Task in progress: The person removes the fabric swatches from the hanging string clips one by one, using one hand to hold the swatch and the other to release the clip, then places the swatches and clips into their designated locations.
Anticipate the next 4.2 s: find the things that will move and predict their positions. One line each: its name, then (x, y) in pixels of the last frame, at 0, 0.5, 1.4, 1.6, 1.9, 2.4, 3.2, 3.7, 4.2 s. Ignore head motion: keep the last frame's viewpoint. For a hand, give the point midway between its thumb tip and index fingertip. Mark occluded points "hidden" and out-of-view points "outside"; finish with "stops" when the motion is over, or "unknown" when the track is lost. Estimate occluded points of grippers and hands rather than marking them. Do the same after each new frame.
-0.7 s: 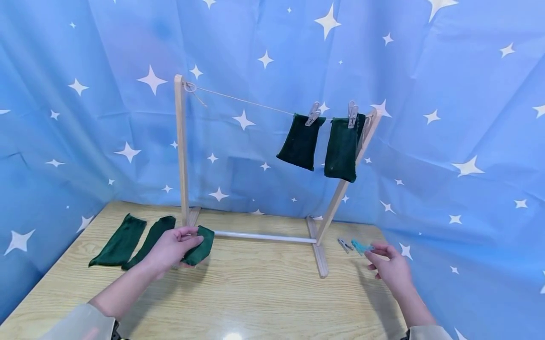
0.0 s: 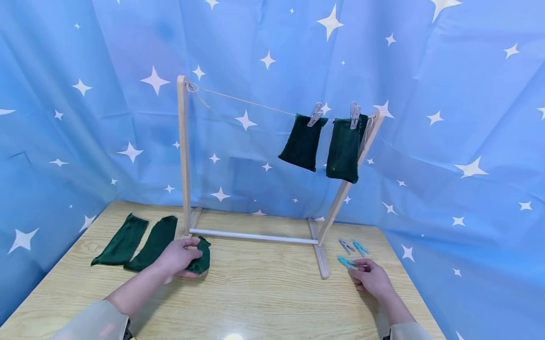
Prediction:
green fabric swatch: (201, 257) (204, 264) (199, 273) (201, 268) (202, 264) (202, 264) (203, 263) (203, 262) (202, 267)
left hand: (206, 246) (205, 257) (201, 277) (204, 271) (205, 265) (200, 276) stops

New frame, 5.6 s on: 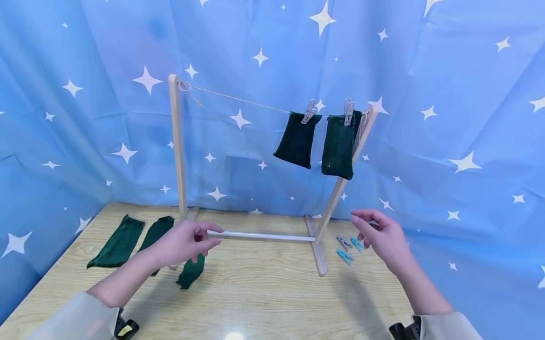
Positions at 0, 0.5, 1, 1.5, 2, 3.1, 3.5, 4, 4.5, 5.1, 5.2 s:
green fabric swatch: (297, 140) (297, 140) (297, 140) (298, 143) (297, 143) (299, 150) (290, 163) (266, 193) (248, 221) (234, 243) (231, 248)
gray clothespin: (309, 111) (309, 111) (309, 111) (310, 111) (308, 114) (319, 115) (331, 121) (346, 170) (357, 215) (369, 241) (370, 246)
left hand: (229, 237) (255, 203) (281, 144) (300, 126) (299, 129) (296, 130) (293, 138) (270, 168) (252, 198) (239, 220) (237, 224)
right hand: (359, 216) (348, 168) (333, 127) (317, 105) (316, 106) (333, 108) (344, 120) (358, 170) (368, 213) (378, 241) (379, 244)

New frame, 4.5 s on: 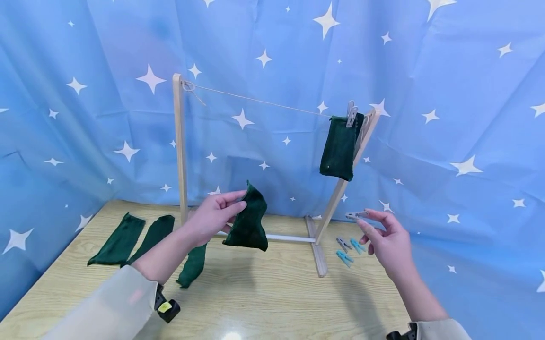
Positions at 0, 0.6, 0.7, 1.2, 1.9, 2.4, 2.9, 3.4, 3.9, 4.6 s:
green fabric swatch: (249, 221) (234, 243) (231, 248) (225, 258) (225, 264) (231, 264) (229, 268) (225, 268) (229, 267) (230, 265)
gray clothespin: (357, 216) (368, 243) (370, 248) (368, 262) stops
left hand: (253, 198) (240, 220) (239, 224) (233, 236) (234, 242) (240, 242) (231, 247) (225, 248) (233, 288) (234, 287)
right hand: (368, 215) (378, 242) (379, 246) (379, 263) (374, 268) stops

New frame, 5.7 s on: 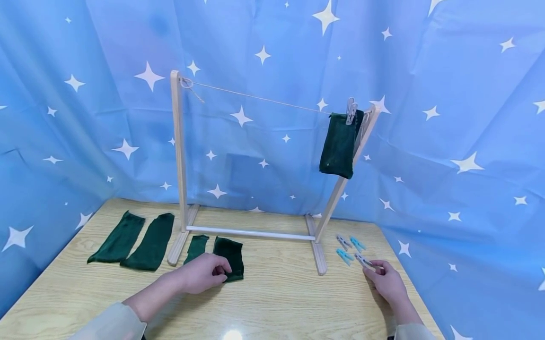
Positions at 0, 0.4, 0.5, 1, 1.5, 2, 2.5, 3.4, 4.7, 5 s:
green fabric swatch: (229, 260) (229, 265) (229, 265) (226, 272) (228, 272) (227, 270) (226, 275) stops
left hand: (236, 279) (237, 283) (237, 280) (240, 272) (240, 271) (239, 270) (253, 244) (298, 201) (339, 129) (343, 130)
right hand: (374, 265) (374, 265) (374, 265) (374, 265) (374, 265) (374, 265) (384, 255) (389, 166) (361, 103) (358, 108)

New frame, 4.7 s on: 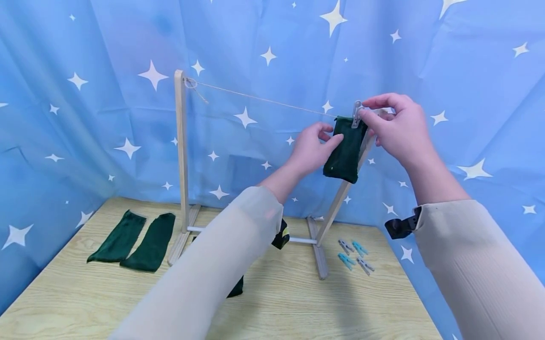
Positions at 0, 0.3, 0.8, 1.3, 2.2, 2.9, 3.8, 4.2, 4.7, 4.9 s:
green fabric swatch: (345, 150) (344, 147) (343, 150) (342, 151) (328, 166) (295, 202) (276, 247) (275, 263) (281, 274) (278, 280)
gray clothespin: (357, 114) (357, 115) (357, 119) (360, 118) (373, 117) (373, 198) (368, 272) (365, 277) stops
left hand: (345, 132) (348, 133) (348, 131) (348, 128) (333, 140) (302, 180) (280, 224) (282, 241) (287, 253) (282, 256)
right hand: (368, 106) (365, 111) (367, 108) (371, 111) (391, 117) (386, 200) (381, 275) (375, 282) stops

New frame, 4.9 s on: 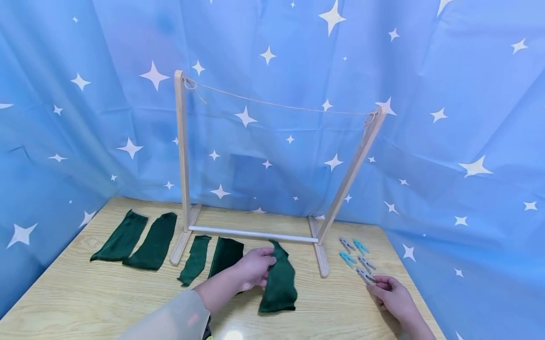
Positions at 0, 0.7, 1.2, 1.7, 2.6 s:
left hand: (283, 255) (271, 254) (285, 278) (281, 285) unknown

